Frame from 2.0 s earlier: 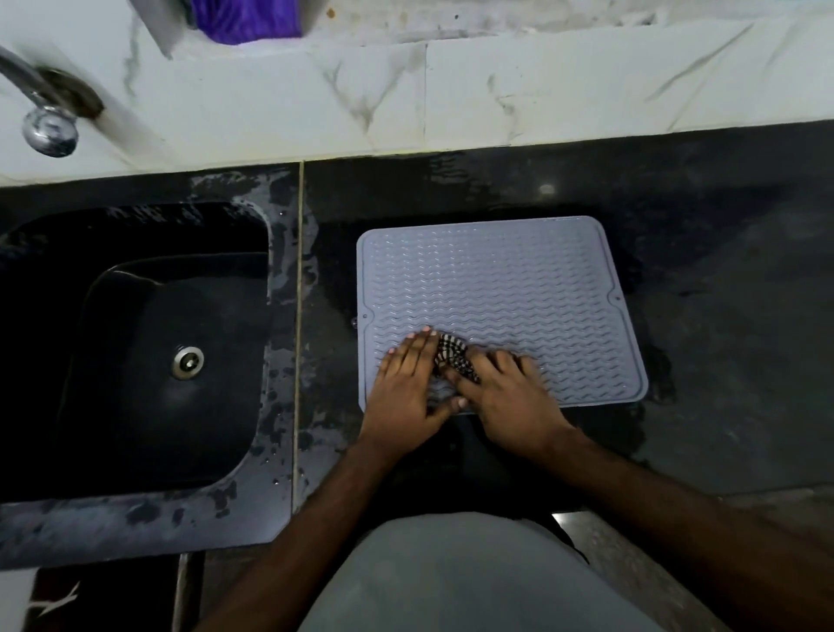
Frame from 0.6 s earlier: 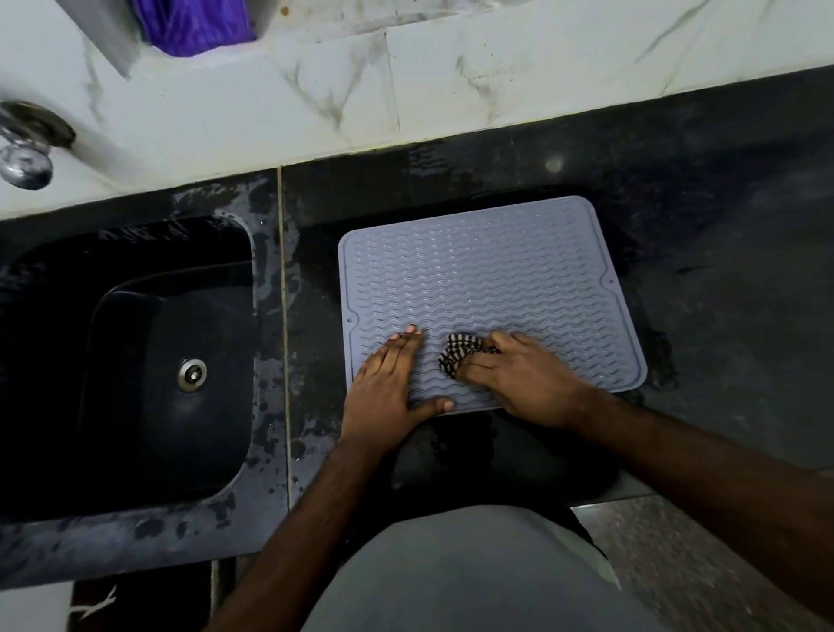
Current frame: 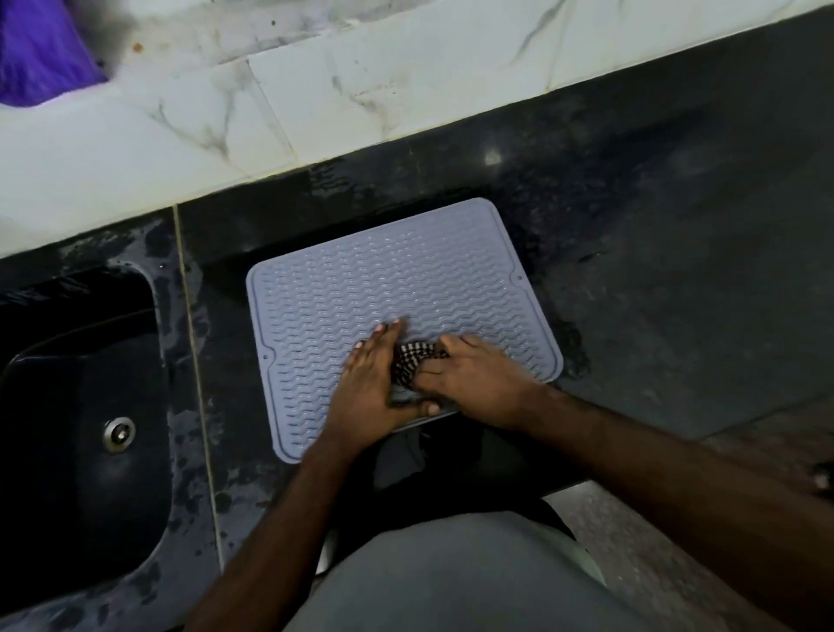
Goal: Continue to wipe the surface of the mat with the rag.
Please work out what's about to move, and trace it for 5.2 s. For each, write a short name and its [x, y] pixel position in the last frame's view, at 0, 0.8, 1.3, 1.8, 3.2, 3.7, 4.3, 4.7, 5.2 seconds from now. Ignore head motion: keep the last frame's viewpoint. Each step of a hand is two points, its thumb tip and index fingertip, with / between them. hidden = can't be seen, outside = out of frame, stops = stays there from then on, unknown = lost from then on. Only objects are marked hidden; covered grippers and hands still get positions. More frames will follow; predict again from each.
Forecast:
black and white checkered rag: [418, 360] [517, 327] [559, 333] [401, 361] [306, 421] [351, 404] [384, 393] [419, 383] [446, 376]
left hand: [442, 405]/[398, 319] [436, 410]/[429, 313] [438, 408]/[423, 316] [354, 414]/[315, 351] [313, 455]/[226, 374] [312, 444]/[234, 372] [382, 438]/[342, 356] [406, 429]/[362, 352] [446, 406]/[400, 328]
right hand: [436, 394]/[422, 387] [544, 348]/[520, 349] [573, 379]/[551, 354] [420, 406]/[394, 370] [339, 423]/[303, 433] [388, 425]/[353, 426] [413, 420]/[390, 419] [451, 405]/[419, 405] [485, 394]/[448, 396]

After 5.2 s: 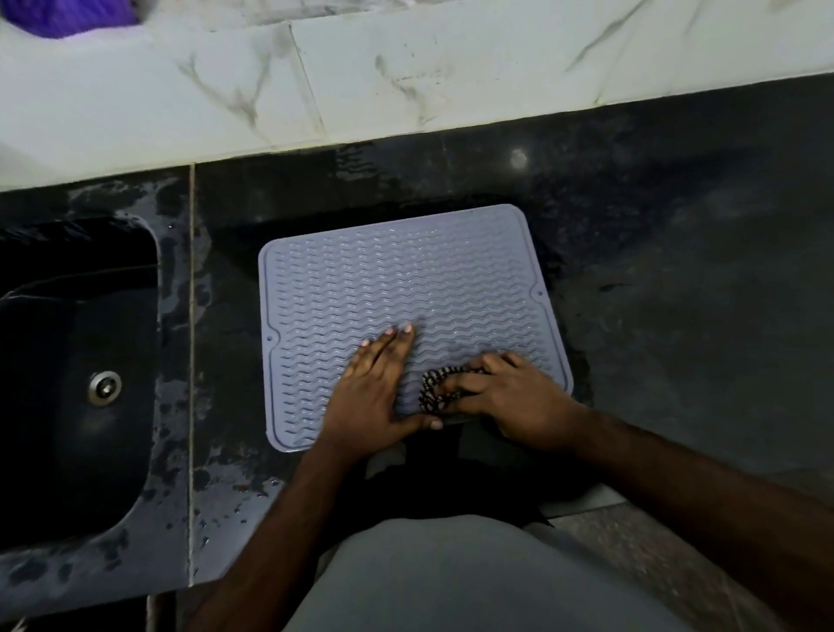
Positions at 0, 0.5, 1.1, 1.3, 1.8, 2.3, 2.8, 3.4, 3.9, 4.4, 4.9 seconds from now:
black and white checkered rag: [446, 387] [495, 375] [541, 370] [547, 369] [408, 390] [287, 403] [304, 428] [373, 413] [386, 404] [451, 395] [474, 384]
left hand: [442, 419]/[406, 330] [472, 391]/[423, 327] [473, 389]/[431, 319] [471, 384]/[430, 321] [353, 432]/[329, 357] [284, 464]/[256, 372] [293, 456]/[273, 385] [291, 428]/[275, 381] [364, 412]/[359, 357] [384, 410]/[356, 355] [478, 383]/[457, 328]
right hand: [483, 412]/[445, 408] [534, 400]/[492, 397] [581, 401]/[536, 382] [574, 403]/[544, 376] [421, 414]/[399, 377] [285, 460]/[265, 418] [322, 463]/[306, 453] [396, 445]/[357, 437] [401, 444]/[381, 442] [480, 430]/[442, 417] [491, 425]/[478, 414]

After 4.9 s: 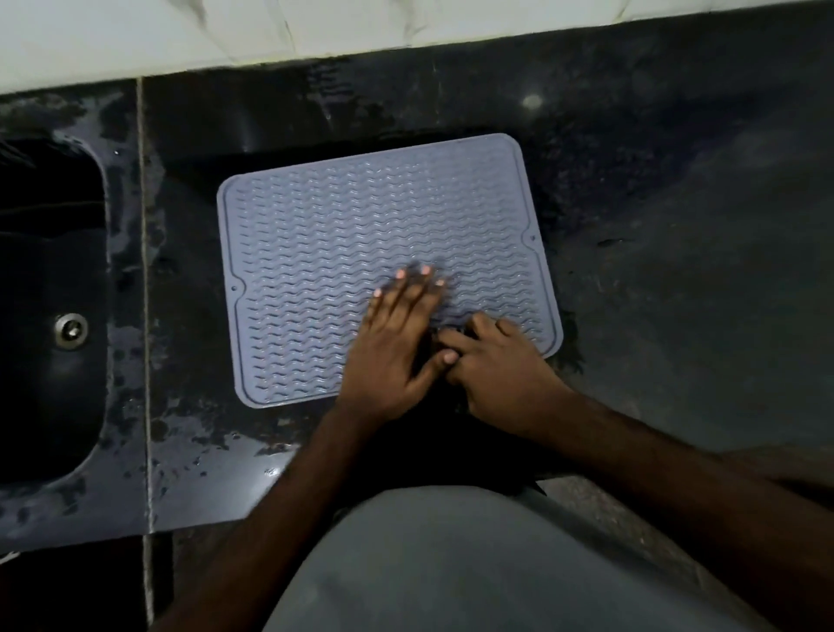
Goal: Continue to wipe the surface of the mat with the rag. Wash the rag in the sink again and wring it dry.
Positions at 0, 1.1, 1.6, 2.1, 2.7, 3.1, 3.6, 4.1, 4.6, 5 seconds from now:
black and white checkered rag: [450, 344] [565, 359] [533, 299] [526, 297] [495, 280] [458, 235] [351, 238] [55, 337] outside [64, 363]
left hand: [451, 343]/[434, 282] [466, 361]/[454, 292] [450, 341]/[452, 292] [449, 344]/[451, 293] [427, 331]/[430, 278] [353, 323]/[337, 261] [313, 313]/[310, 267] [60, 338]/[124, 308] outside [66, 371]/[62, 359]
right hand: [465, 387]/[452, 375] [574, 360]/[549, 342] [521, 320]/[530, 280] [526, 316]/[526, 275] [493, 310]/[493, 262] [446, 283]/[449, 248] [347, 283]/[341, 247] [83, 339]/[33, 268] [8, 365]/outside [73, 366]/[74, 358]

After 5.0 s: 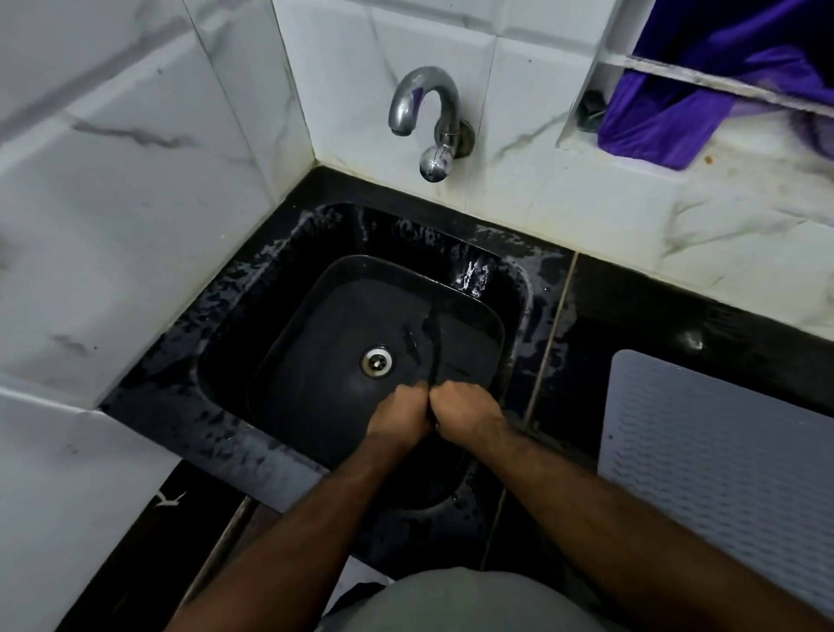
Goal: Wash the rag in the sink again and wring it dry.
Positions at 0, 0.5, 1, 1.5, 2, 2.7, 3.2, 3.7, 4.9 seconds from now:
black and white checkered rag: [431, 407] [438, 399] [440, 382] [448, 399] [481, 393] [724, 481] [745, 496] [748, 507] outside
left hand: [434, 415]/[425, 400] [434, 400]/[430, 395] [437, 400]/[427, 378] [449, 409]/[440, 393] [477, 409]/[464, 375] [719, 442]/[708, 432] [743, 437]/[723, 441] [758, 475]/[723, 438] outside
right hand: [441, 414]/[439, 407] [441, 428]/[448, 424] [447, 411]/[444, 346] [461, 398]/[456, 383] [473, 422]/[480, 382] [775, 463]/[754, 450] [807, 481]/[800, 479] [772, 491]/[781, 468] outside

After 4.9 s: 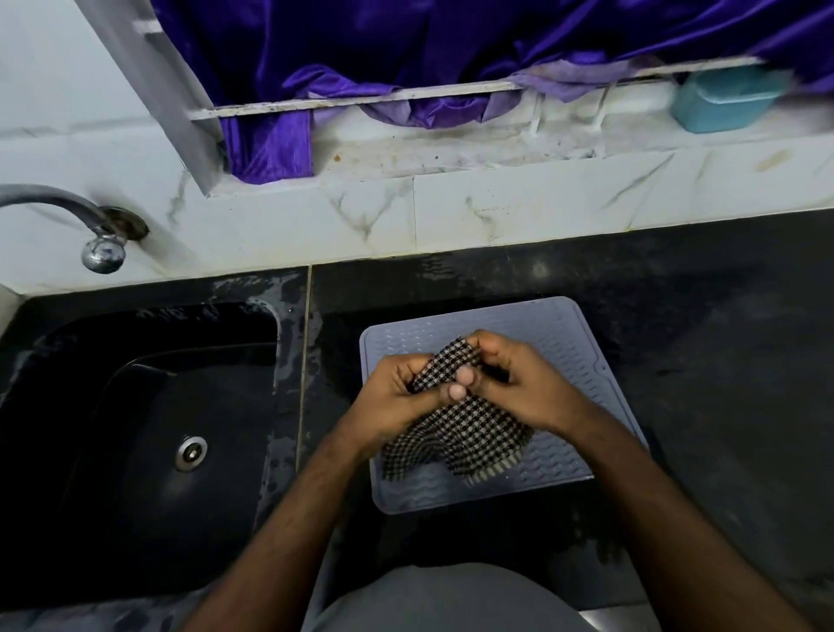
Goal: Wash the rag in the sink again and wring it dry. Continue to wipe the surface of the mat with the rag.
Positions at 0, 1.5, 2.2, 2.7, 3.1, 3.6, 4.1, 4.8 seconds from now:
black and white checkered rag: [456, 420] [443, 402] [414, 435] [402, 437] [399, 444] [430, 447] [456, 443] [532, 428]
left hand: [459, 389]/[463, 379] [409, 420]/[402, 404] [376, 481]/[360, 457] [354, 470]/[354, 464] [349, 473]/[347, 473] [352, 463]/[344, 470] [409, 441]/[399, 418] [488, 458]/[454, 407]
right hand: [455, 368]/[451, 362] [418, 453]/[420, 407] [404, 478]/[383, 449] [388, 477]/[363, 450] [398, 473]/[353, 467] [433, 488]/[394, 469] [455, 487]/[430, 479] [528, 471]/[504, 450]

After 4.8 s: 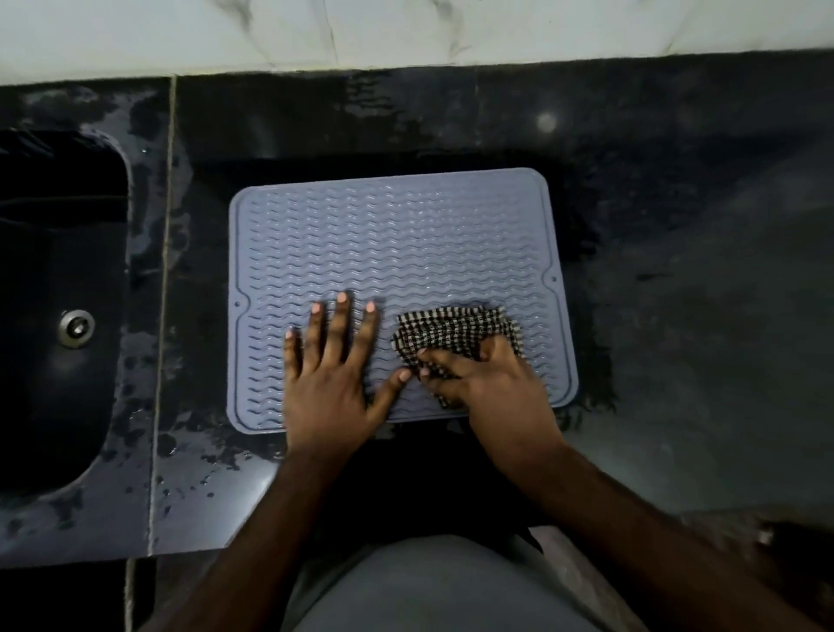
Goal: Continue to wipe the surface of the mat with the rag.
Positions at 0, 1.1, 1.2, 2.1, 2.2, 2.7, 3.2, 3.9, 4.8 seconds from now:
black and white checkered rag: [456, 341] [372, 360] [311, 357] [376, 368] [378, 366] [448, 360] [507, 349] [570, 310] [576, 348]
left hand: [400, 370]/[363, 307] [283, 368]/[286, 332] [236, 392]/[246, 349] [238, 408]/[247, 381] [245, 403]/[256, 371] [395, 379]/[353, 324] [467, 366]/[435, 304] [497, 333]/[466, 273] [487, 256]/[485, 210]
right hand: [442, 392]/[415, 367] [396, 382]/[366, 331] [331, 388]/[300, 343] [379, 424]/[363, 410] [383, 423]/[362, 409] [460, 413]/[434, 398] [512, 408]/[494, 393] [601, 325]/[562, 306] [549, 379]/[539, 329]

